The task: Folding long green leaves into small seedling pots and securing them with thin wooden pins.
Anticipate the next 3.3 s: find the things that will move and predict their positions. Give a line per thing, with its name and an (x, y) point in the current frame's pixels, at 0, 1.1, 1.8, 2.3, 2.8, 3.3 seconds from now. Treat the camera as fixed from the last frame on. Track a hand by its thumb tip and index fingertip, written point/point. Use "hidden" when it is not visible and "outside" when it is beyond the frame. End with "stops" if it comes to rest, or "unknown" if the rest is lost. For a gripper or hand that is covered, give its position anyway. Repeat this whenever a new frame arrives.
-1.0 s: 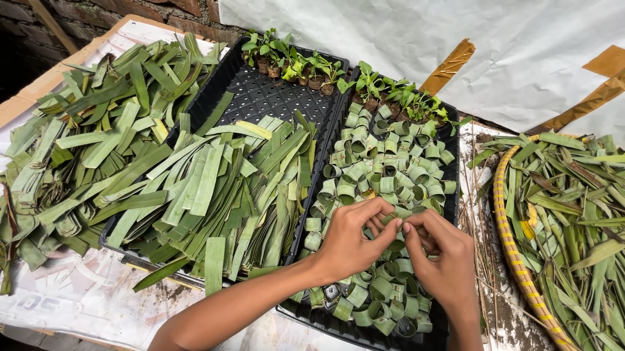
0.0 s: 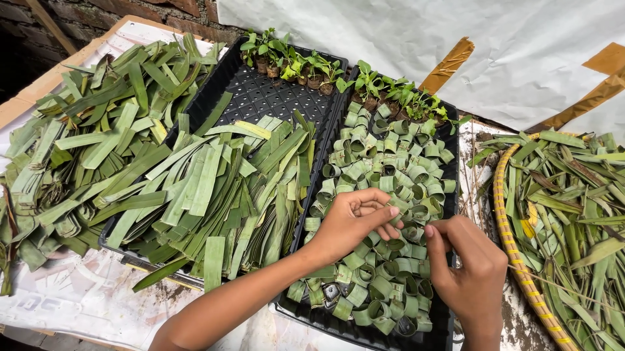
long thin wooden stick: (532, 275) (521, 271) (518, 269) (511, 264) (505, 265) (441, 243)
left hand: (398, 212)/(401, 216) (395, 214)/(401, 198) (390, 208)/(393, 194) (380, 207)/(383, 195) (386, 207)/(391, 202) (283, 225)/(288, 219)
right hand: (428, 227)/(426, 238) (406, 232)/(402, 205) (407, 226)/(404, 207) (402, 221)/(401, 205) (396, 226)/(391, 214) (324, 245)/(321, 231)

